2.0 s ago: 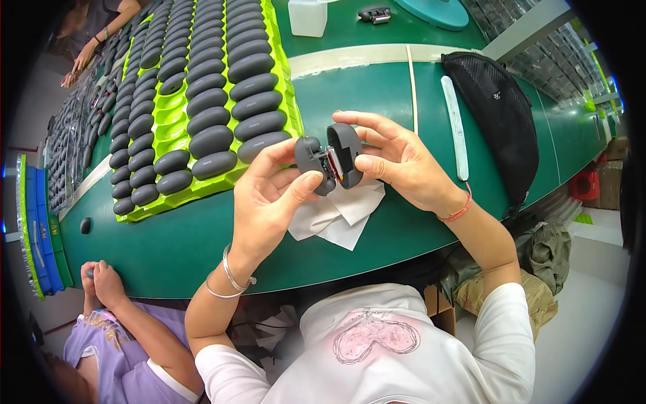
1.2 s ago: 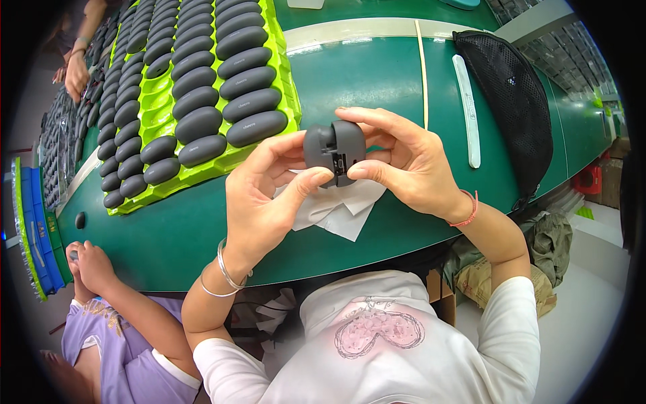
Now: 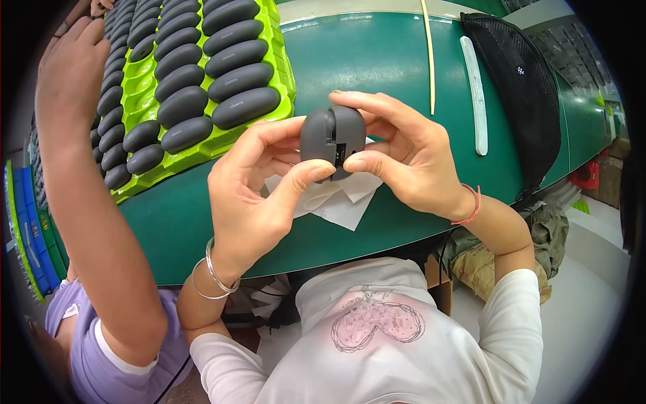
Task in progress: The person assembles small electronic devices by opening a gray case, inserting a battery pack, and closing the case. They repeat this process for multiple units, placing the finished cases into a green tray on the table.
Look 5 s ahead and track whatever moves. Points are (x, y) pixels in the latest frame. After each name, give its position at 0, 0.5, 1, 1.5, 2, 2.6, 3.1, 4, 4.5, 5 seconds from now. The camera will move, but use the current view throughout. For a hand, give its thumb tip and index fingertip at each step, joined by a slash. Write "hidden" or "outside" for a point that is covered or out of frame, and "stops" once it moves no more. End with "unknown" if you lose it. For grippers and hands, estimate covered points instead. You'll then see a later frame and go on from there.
gray earbud charging case: (333, 142) (337, 142) (340, 123) (338, 148) (350, 174) (343, 163) (350, 190) (347, 147) (354, 167) (353, 140)
left hand: (323, 167)/(306, 126) (331, 164)/(317, 125) (352, 172)/(317, 98) (334, 176)/(310, 121) (356, 200)/(331, 143) (343, 188)/(325, 135) (342, 203)/(334, 162) (335, 171)/(322, 124) (318, 171)/(348, 158) (345, 180)/(328, 128)
right hand: (351, 163)/(335, 100) (351, 162)/(335, 106) (357, 139)/(344, 86) (354, 182)/(340, 107) (362, 218)/(349, 134) (356, 205)/(337, 128) (356, 226)/(347, 155) (364, 159)/(357, 122) (379, 161)/(333, 113) (368, 155)/(353, 118)

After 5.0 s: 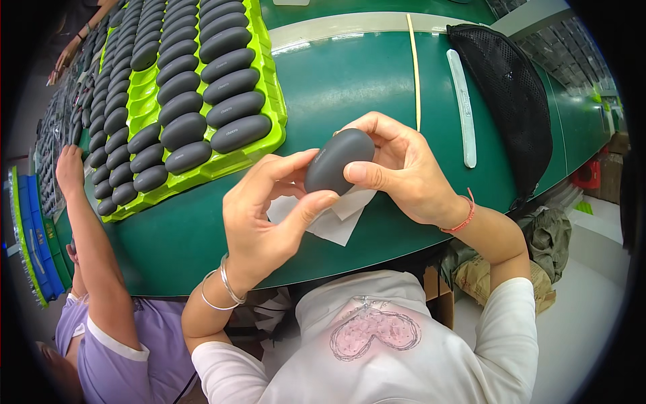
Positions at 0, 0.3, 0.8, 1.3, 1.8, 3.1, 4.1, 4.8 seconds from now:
gray earbud charging case: (339, 163) (333, 165) (331, 152) (340, 160) (344, 158) (325, 139) (336, 163) (321, 168)
left hand: (333, 199)/(316, 152) (303, 184)/(302, 160) (307, 173)/(319, 154) (311, 178)/(318, 150) (306, 174)/(316, 130) (279, 148)/(304, 153) (311, 178)/(313, 153) (301, 176)/(307, 150)
right hand: (351, 177)/(339, 141) (350, 191)/(346, 141) (353, 175)/(359, 123) (363, 160)/(331, 141) (362, 160)/(337, 132) (365, 121)/(328, 156) (354, 168)/(325, 142) (348, 181)/(321, 144)

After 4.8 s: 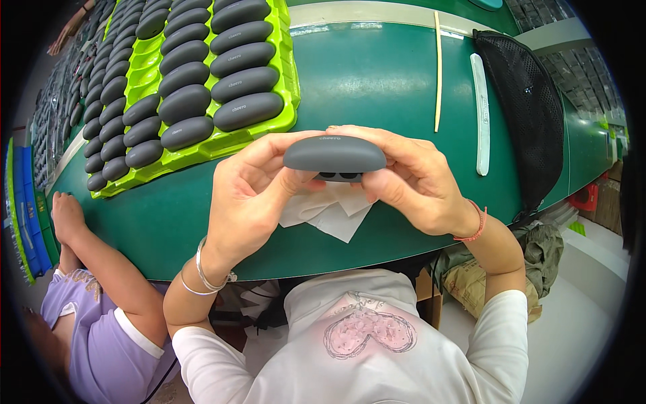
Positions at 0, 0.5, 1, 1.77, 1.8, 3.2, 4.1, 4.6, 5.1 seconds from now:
gray earbud charging case: (334, 159) (346, 179) (346, 141) (353, 146) (356, 142) (142, 75) (142, 87) stops
left hand: (312, 165)/(320, 137) (311, 183)/(322, 159) (304, 151)/(315, 142) (283, 143)/(303, 122) (277, 144)/(304, 122) (343, 184)/(350, 163) (360, 225)/(353, 228) (360, 230)/(351, 234) (293, 150)/(299, 163)
right hand: (363, 176)/(338, 133) (372, 176)/(340, 142) (359, 181)/(343, 148) (370, 182)/(352, 149) (374, 179)/(353, 145) (144, 81)/(132, 63) (157, 82)/(140, 72) unknown

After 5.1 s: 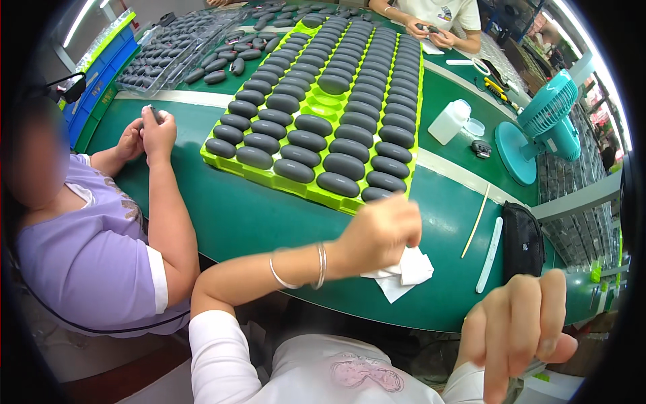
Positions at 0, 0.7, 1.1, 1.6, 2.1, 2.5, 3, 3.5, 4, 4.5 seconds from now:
gray lidded case insert with battery and red circuit board: hidden hidden (356, 51) (440, 224) (429, 236) (435, 246) (431, 255) (430, 253) (431, 240) (431, 229)
left hand: (401, 231)/(407, 239) (220, 77)/(212, 80) (363, 59)/(360, 44) (441, 238)/(448, 212) (422, 219)/(424, 213) (424, 234)/(426, 221) (423, 240)/(424, 232) (420, 227)/(419, 231) (414, 227)/(418, 221) (417, 227)/(416, 219)
right hand: (552, 355)/(540, 338) (429, 235)/(427, 230) (425, 236)/(421, 230) (435, 244)/(441, 219) (432, 252)/(430, 230) (426, 264)/(435, 239) (418, 275)/(435, 254) (418, 277)/(435, 253) (430, 261)/(433, 246) (451, 239)/(439, 241)

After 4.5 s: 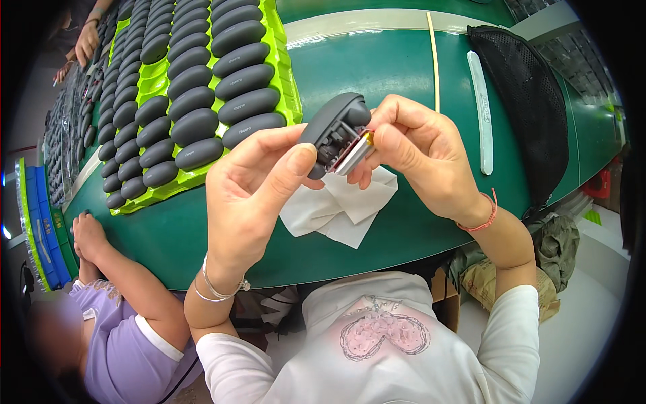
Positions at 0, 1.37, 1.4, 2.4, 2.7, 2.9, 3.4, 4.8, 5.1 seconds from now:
gray lidded case insert with battery and red circuit board: (336, 135) (337, 142) (334, 141) (334, 166) (335, 160) (335, 159) (330, 156) (310, 185) (313, 174)
left hand: (300, 153)/(313, 128) (311, 168)/(327, 135) (318, 173)/(318, 128) (340, 200)/(317, 137) (333, 198)/(321, 143) (335, 195)/(322, 134) (330, 189)/(319, 131) (295, 187)/(293, 160) (282, 183)/(292, 131)
right hand: (378, 139)/(366, 145) (369, 132)/(358, 122) (368, 130)/(358, 121) (394, 177)/(378, 134) (379, 167)/(381, 147) (377, 170)/(381, 142) (374, 166)/(378, 138) (351, 197)/(339, 206) (349, 201)/(346, 170)

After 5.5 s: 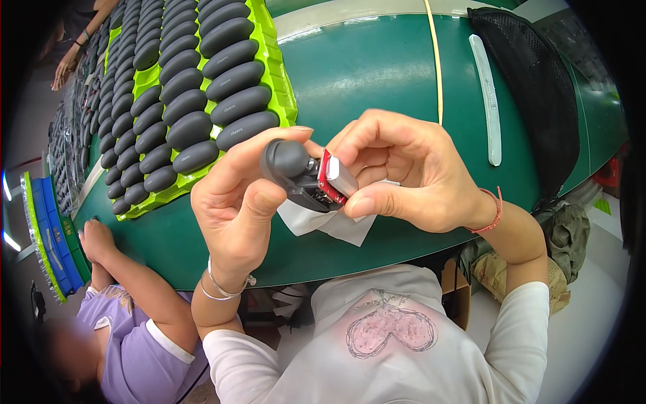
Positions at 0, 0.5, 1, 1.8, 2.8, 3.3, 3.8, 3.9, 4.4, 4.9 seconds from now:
gray lidded case insert with battery and red circuit board: (306, 176) (308, 177) (312, 167) (337, 155) (357, 116) (356, 125) (351, 129) stops
left hand: (271, 196)/(297, 130) (300, 214)/(295, 138) (287, 164)/(294, 134) (316, 141)/(311, 119) (109, 72)/(110, 67) (116, 77)/(120, 65) (119, 75)/(120, 67) (117, 75)/(120, 66) (118, 73)/(118, 62) (109, 72)/(104, 60)
right hand: (350, 209)/(344, 173) (350, 198)/(339, 175) (350, 182)/(333, 163) (360, 171)/(350, 146) (372, 123)/(363, 115) (370, 133)/(361, 120) (368, 139)/(356, 118) stops

